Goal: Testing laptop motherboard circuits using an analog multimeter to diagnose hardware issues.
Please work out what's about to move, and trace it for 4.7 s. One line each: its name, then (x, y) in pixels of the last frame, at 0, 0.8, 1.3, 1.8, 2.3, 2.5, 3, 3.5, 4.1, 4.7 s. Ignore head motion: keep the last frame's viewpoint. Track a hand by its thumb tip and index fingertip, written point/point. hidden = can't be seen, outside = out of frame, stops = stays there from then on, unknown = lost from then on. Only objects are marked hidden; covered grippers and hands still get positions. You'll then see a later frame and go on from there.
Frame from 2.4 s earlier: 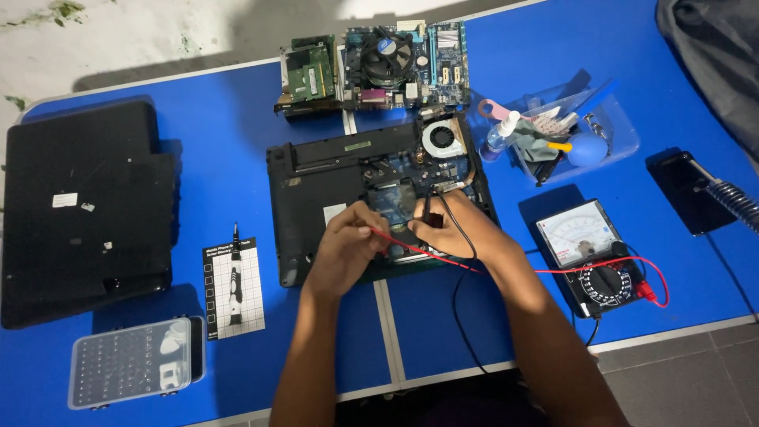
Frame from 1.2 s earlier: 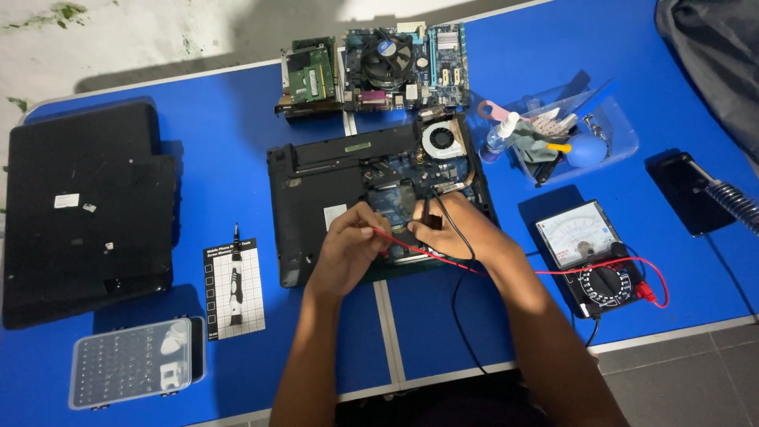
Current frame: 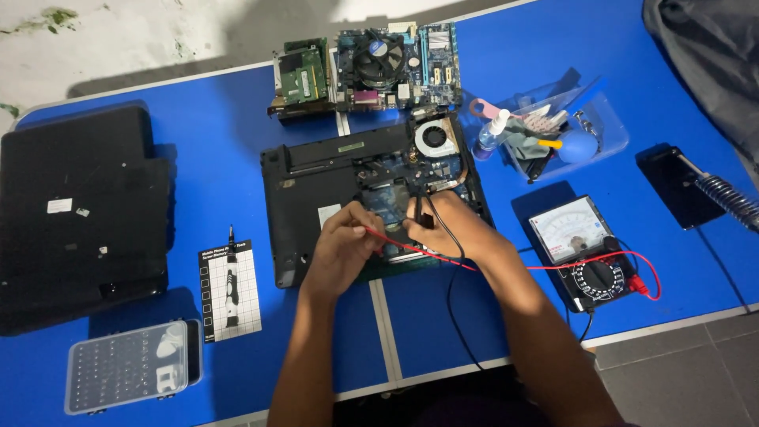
red multimeter probe: (374, 241) (373, 240) (370, 237) (372, 237) (370, 238) (371, 238) (368, 180) (402, 141) (405, 140) (419, 145)
black multimeter probe: (419, 212) (419, 212) (418, 212) (417, 214) (418, 213) (417, 213) (465, 166) (458, 156) (456, 167) (454, 167)
left hand: (364, 229)/(373, 229) (363, 226)/(373, 226) (363, 228)/(371, 228) (366, 230)/(374, 230) (366, 233)/(374, 233) (366, 231)/(375, 231) (359, 173)/(368, 171) (377, 131)/(377, 132) (401, 140)/(405, 136) (414, 143)/(425, 138)
right hand: (402, 216)/(430, 231) (406, 221)/(425, 233) (407, 223)/(419, 232) (406, 223)/(422, 234) (406, 220)/(425, 234) (406, 217)/(420, 234) (442, 162)/(447, 169) (459, 162)/(457, 158) (445, 167)/(443, 160) (448, 163)/(443, 161)

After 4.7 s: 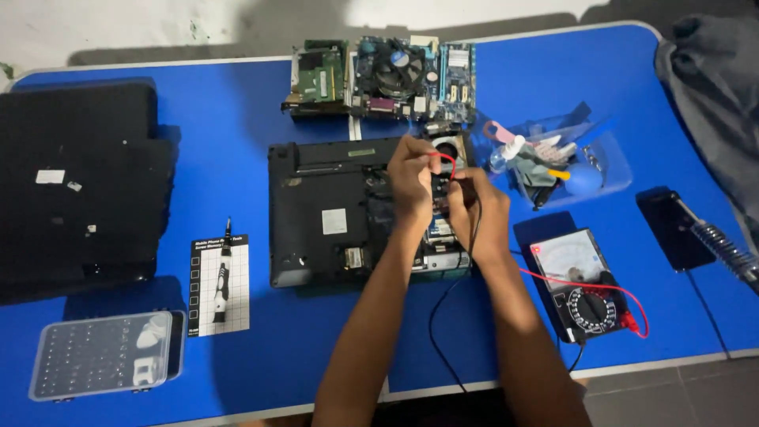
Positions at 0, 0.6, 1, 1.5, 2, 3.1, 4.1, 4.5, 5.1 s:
red multimeter probe: (432, 161) (385, 177) (380, 175) (377, 176) (376, 174) (381, 178) (383, 178) (378, 177) (374, 183)
black multimeter probe: (465, 187) (468, 190) (451, 199) (433, 209) (426, 208) (431, 208) stops
left hand: (428, 158)/(439, 155) (370, 170)/(381, 170) (364, 169)/(366, 171) (354, 170)/(356, 172) (360, 167)/(364, 172) (364, 172)/(368, 175) (373, 174)/(378, 176) (368, 175)/(374, 177) (360, 178)/(369, 178)
right hand: (459, 182)/(454, 180) (456, 187)/(455, 185) (435, 191)/(427, 185) (421, 199)/(410, 189) (417, 200)/(403, 190) (418, 202)/(409, 191) stops

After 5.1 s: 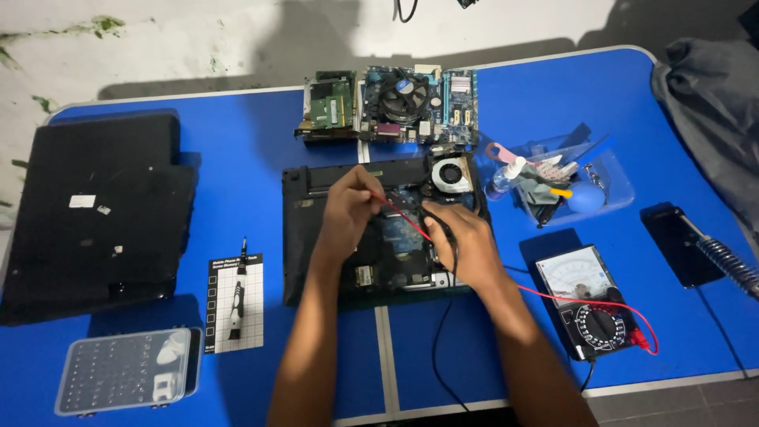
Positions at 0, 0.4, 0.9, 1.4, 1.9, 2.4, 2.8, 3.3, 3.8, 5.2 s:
red multimeter probe: (383, 202) (384, 216) (415, 223) (417, 219) (420, 219) stops
black multimeter probe: (439, 223) (469, 210) (483, 208) (471, 215) stops
left hand: (370, 197)/(378, 197) (364, 205)/(362, 208) (389, 223)/(388, 223) (389, 225)/(390, 224) (397, 222)/(395, 224) (402, 221)/(404, 224) stops
right hand: (428, 218)/(419, 206) (459, 204)/(451, 201) (474, 206)/(466, 211) (459, 209)/(453, 215) stops

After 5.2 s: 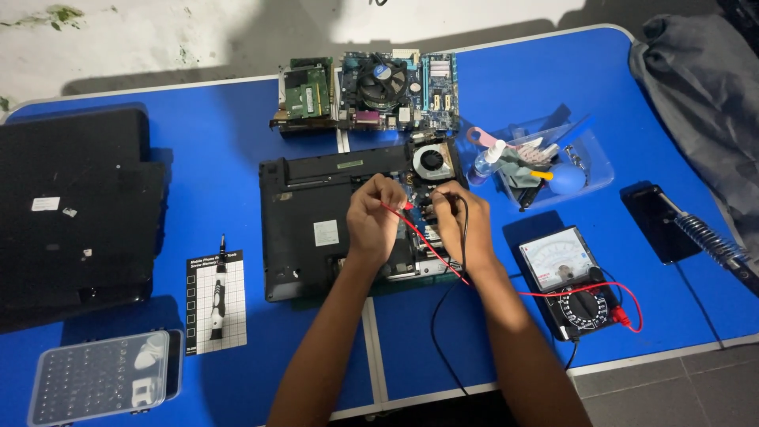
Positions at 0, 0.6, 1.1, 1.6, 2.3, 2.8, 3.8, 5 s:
red multimeter probe: (406, 206) (405, 206) (405, 207) (405, 206) (406, 207) (407, 207) (392, 196) (393, 194)
right hand: (439, 195)/(431, 201) (440, 195)/(432, 199) (439, 195)/(431, 202) (440, 195)/(432, 201) (440, 195)/(432, 200) (439, 194)/(433, 201) (429, 194)/(421, 195) (427, 194)/(417, 194)

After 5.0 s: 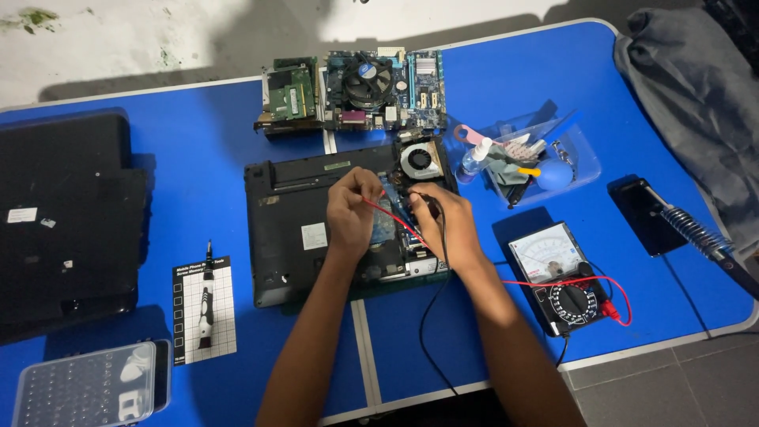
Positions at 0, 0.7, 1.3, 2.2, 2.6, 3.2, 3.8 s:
left hand: (363, 199)/(365, 205) (362, 200)/(364, 205) (362, 200)/(366, 205) (364, 199)/(368, 206) (366, 197)/(371, 206) (383, 179)/(404, 164) (383, 179)/(382, 154)

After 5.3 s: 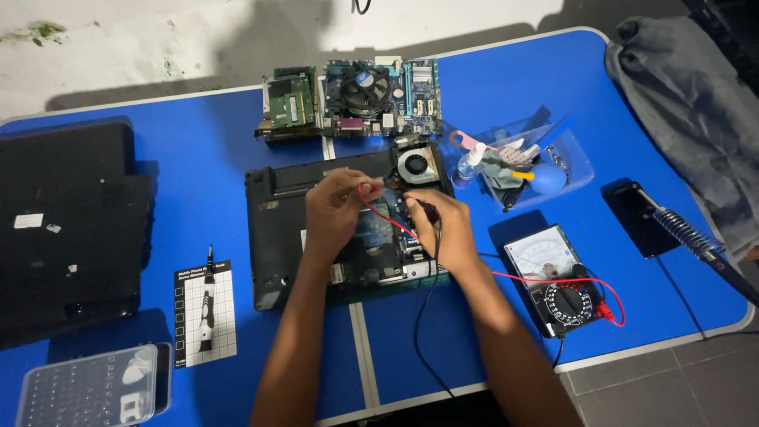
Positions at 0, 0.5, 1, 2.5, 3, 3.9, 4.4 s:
red multimeter probe: (368, 189) (371, 190) (376, 190) (388, 192) stops
left hand: (374, 185)/(370, 184) (372, 185)/(370, 187) (375, 183)/(373, 185) (389, 188)/(385, 186) stops

